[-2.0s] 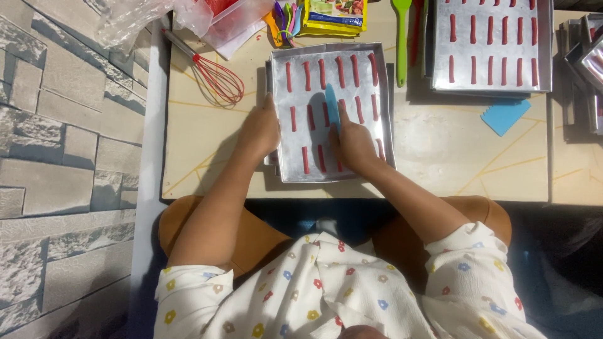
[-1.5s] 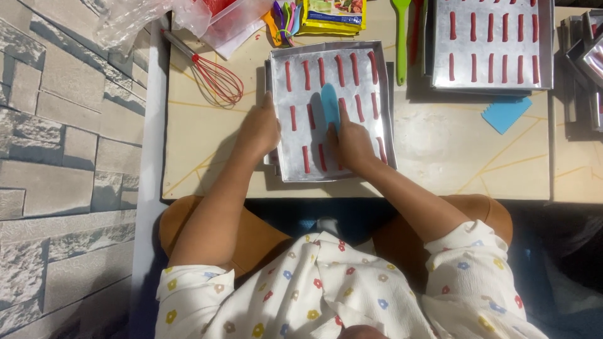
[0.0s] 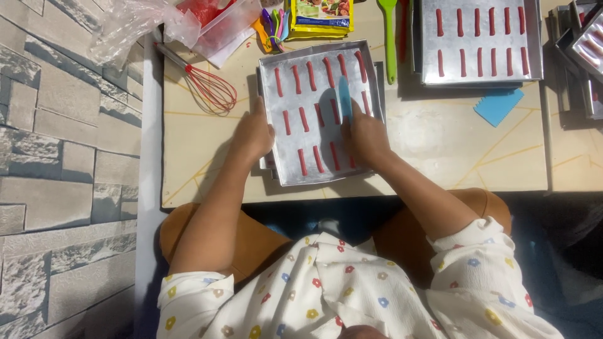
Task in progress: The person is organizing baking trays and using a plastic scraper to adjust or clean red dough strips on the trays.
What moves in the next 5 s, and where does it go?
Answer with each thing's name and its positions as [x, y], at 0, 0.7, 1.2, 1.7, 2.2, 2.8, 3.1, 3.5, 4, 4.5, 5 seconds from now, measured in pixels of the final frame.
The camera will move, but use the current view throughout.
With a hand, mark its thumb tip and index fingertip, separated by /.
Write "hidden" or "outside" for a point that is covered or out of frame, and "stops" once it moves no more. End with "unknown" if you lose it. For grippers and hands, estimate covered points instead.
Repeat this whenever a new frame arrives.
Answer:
rounded blue plastic scraper: [345, 101] [339, 104] [365, 95] [363, 97] [356, 100] [377, 86] [371, 93] [375, 93] [357, 137] [349, 139] [364, 128]
right hand: [344, 121]/[348, 103] [339, 123]/[345, 102] [361, 112]/[366, 111] [362, 119]/[367, 108] [356, 123]/[360, 107] [371, 107]/[380, 105] [369, 115]/[372, 109] [372, 112]/[378, 107] [360, 158]/[361, 145] [351, 158]/[353, 148] [366, 147]/[366, 137]

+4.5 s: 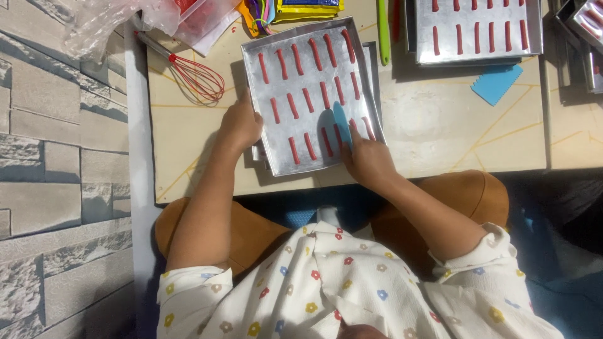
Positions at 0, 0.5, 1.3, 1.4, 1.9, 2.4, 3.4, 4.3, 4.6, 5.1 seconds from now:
rounded blue plastic scraper: [342, 124] [357, 113] [340, 125] [342, 123] [352, 115] [352, 116] [334, 126] [317, 131] [303, 136] [292, 137]
right hand: [345, 144]/[347, 133] [359, 132]/[360, 121] [340, 145]/[345, 125] [343, 143]/[347, 121] [358, 138]/[354, 117] [354, 137]/[354, 117] [339, 145]/[337, 126] [321, 152]/[326, 130] [307, 156]/[309, 127] [295, 161]/[296, 129]

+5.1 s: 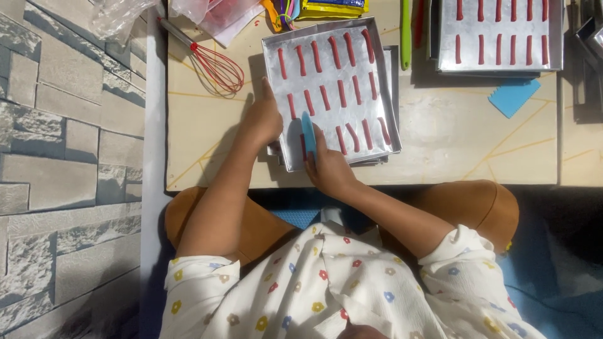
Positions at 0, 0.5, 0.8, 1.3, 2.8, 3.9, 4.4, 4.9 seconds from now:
rounded blue plastic scraper: [308, 135] [304, 137] [308, 135] [328, 127] [326, 131] [346, 128] [340, 128] [337, 130]
left hand: [283, 119]/[266, 83] [286, 122]/[264, 79] [297, 142]/[270, 80] [301, 142]/[271, 78] [278, 115]/[271, 84] stops
right hand: [309, 159]/[313, 127] [307, 158]/[310, 128] [309, 154]/[315, 126] [330, 149]/[335, 119] [326, 152]/[334, 126] [345, 148]/[350, 124] [342, 149]/[344, 124] [338, 150]/[342, 126]

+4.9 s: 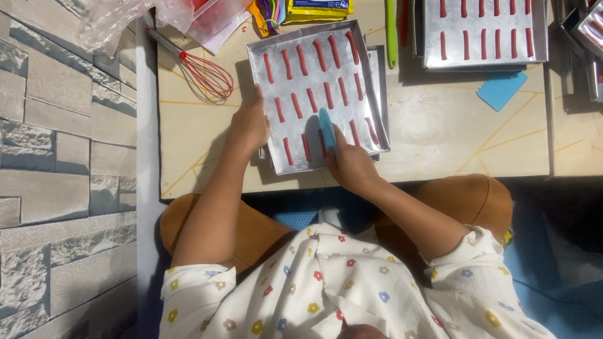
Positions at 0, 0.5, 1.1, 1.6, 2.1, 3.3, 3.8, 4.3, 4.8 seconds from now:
rounded blue plastic scraper: [327, 131] [349, 116] [348, 125] [341, 126] [341, 125] [359, 115] [370, 113] [368, 116] [366, 118]
right hand: [329, 151]/[332, 127] [346, 136]/[353, 111] [351, 143]/[352, 122] [342, 148]/[346, 126] [345, 146]/[347, 124] [363, 138]/[363, 122] [377, 139]/[378, 136] [370, 138]/[375, 143] [364, 137]/[368, 137]

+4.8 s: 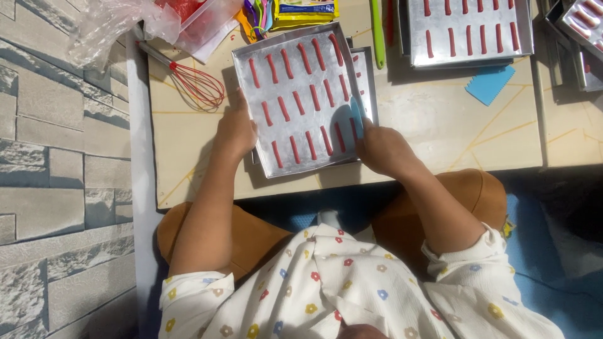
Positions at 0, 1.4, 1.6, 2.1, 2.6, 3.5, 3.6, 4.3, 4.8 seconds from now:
rounded blue plastic scraper: [357, 119] [330, 126] [328, 127] [397, 66] [426, 91] [411, 104] stops
metal baking tray with red dough strips: [470, 24] [470, 24] [470, 24] [470, 24] [470, 24] [474, 7] stops
right hand: [355, 138]/[360, 137] [352, 119]/[348, 118] [352, 121]/[346, 121] [418, 67]/[420, 72] [453, 91]/[452, 97] [488, 59]/[510, 52] [488, 60]/[509, 53] [481, 58]/[503, 52] [479, 58]/[502, 52]

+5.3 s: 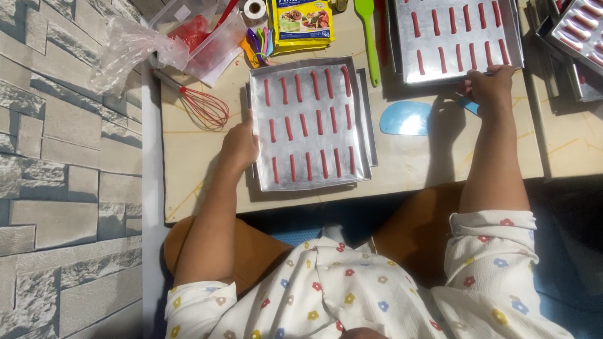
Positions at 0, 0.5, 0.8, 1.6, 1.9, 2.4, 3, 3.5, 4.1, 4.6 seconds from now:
metal baking tray with red dough strips: [308, 124] [312, 124] [312, 124] [319, 122] [325, 121] stops
metal baking tray with red dough strips: [456, 27] [456, 28] [456, 28] [458, 29] [457, 27] [456, 28] [457, 27] [457, 26] [463, 24] [433, 29]
stack of metal baking trays: [366, 110] [366, 110] [366, 110] [377, 110] [383, 108] stops
left hand: [255, 136]/[248, 108] [258, 134]/[252, 109] [238, 122]/[229, 103] [256, 125]/[266, 126] [262, 122]/[269, 124] [260, 122]/[256, 113] [252, 120]/[253, 107] [251, 118]/[253, 106] [251, 116]/[253, 105] [249, 105]/[254, 99]
right hand: [470, 73]/[490, 67] [467, 74]/[488, 68] [464, 73]/[485, 68] [464, 77]/[483, 67] [463, 75]/[482, 67] [488, 58]/[487, 71] [505, 48]/[514, 51] [485, 72]/[489, 72] [478, 66]/[482, 67] [485, 63]/[490, 67]

